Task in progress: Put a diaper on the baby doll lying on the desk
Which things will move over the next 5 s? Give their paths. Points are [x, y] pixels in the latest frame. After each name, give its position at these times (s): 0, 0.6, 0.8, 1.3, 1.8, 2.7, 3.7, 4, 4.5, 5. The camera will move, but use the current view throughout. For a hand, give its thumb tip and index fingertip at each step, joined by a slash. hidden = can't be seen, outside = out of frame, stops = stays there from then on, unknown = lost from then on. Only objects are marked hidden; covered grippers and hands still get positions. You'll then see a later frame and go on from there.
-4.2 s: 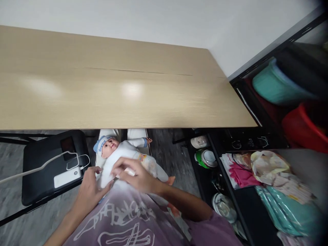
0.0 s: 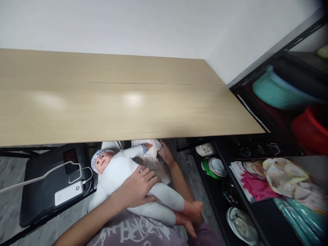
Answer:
baby doll in white outfit: [127, 179] [128, 179] [128, 180] [127, 179] [127, 179] [127, 194] [137, 130] [133, 112] [130, 88] [132, 79]
white diaper with orange print: hidden [147, 153] [144, 154] [145, 153] [146, 156] [149, 164] stops
left hand: [159, 201]/[158, 183] [160, 203]/[159, 185] [159, 202]/[158, 187] [159, 201]/[157, 185] [158, 204]/[161, 186] [103, 202]/[98, 191] [112, 122]/[108, 119] [113, 108]/[107, 106] [113, 85]/[106, 82] [115, 78]/[106, 75]

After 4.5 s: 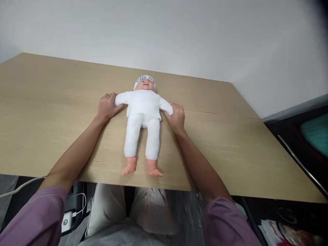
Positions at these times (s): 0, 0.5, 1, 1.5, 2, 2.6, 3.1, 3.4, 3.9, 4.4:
baby doll in white outfit: [144, 109] [147, 98] stops
white diaper with orange print: [153, 208] [153, 208] [153, 208] [153, 208] [151, 205] [145, 210] [135, 199] [135, 203] [135, 174] [138, 175]
left hand: [125, 104]/[118, 99] [128, 95]/[119, 90] [123, 100]/[114, 88] [132, 209]/[134, 203] [159, 219]/[153, 209] outside/[133, 229] [128, 235]/[127, 205] [128, 235]/[128, 205] [113, 186]/[118, 173] [137, 141]/[158, 141]
right hand: [163, 108]/[166, 104] [166, 101]/[173, 93] [168, 106]/[177, 97] [172, 194]/[175, 187] unknown

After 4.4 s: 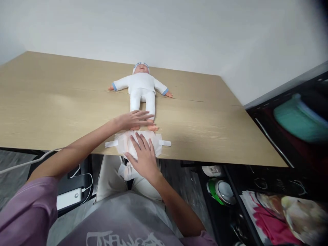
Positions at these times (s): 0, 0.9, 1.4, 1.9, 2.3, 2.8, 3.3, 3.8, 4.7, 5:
baby doll in white outfit: [142, 87] [140, 79] [139, 80] [139, 80] [140, 84] [140, 88] [142, 100] stops
white diaper with orange print: [137, 151] [141, 152] [139, 132] [137, 114] [138, 113] [138, 113] [138, 113] [139, 113] [140, 94] [142, 106]
left hand: [136, 125]/[153, 123] [159, 100]/[163, 90] [156, 87]/[159, 78] [154, 91]/[157, 83] [152, 106]/[154, 97] [123, 118]/[129, 115] [120, 118]/[129, 118] [134, 130]/[132, 117] [134, 82]/[133, 89] [131, 94]/[130, 99]

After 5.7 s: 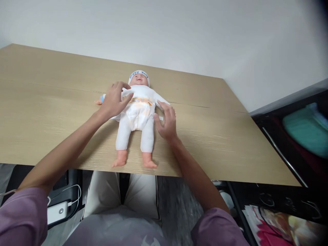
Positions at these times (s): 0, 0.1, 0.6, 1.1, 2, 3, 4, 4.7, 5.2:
white diaper with orange print: [138, 113] [137, 114] [134, 114] [135, 113] [139, 118] [139, 117] [136, 114] [129, 117] [133, 116]
left hand: [132, 95]/[129, 91] [130, 99]/[123, 93] [122, 105]/[119, 113] [117, 111]/[118, 113] [154, 108]/[153, 98] [153, 118]/[155, 102] [132, 104]/[129, 94] [115, 107]/[106, 112] [128, 93]/[126, 98]
right hand: [155, 115]/[155, 104] [150, 119]/[147, 106] [151, 121]/[145, 111] [150, 120]/[146, 111] [160, 119]/[165, 119] [160, 108]/[163, 114] [154, 108]/[148, 100] [123, 108]/[124, 96] [128, 101]/[125, 94]

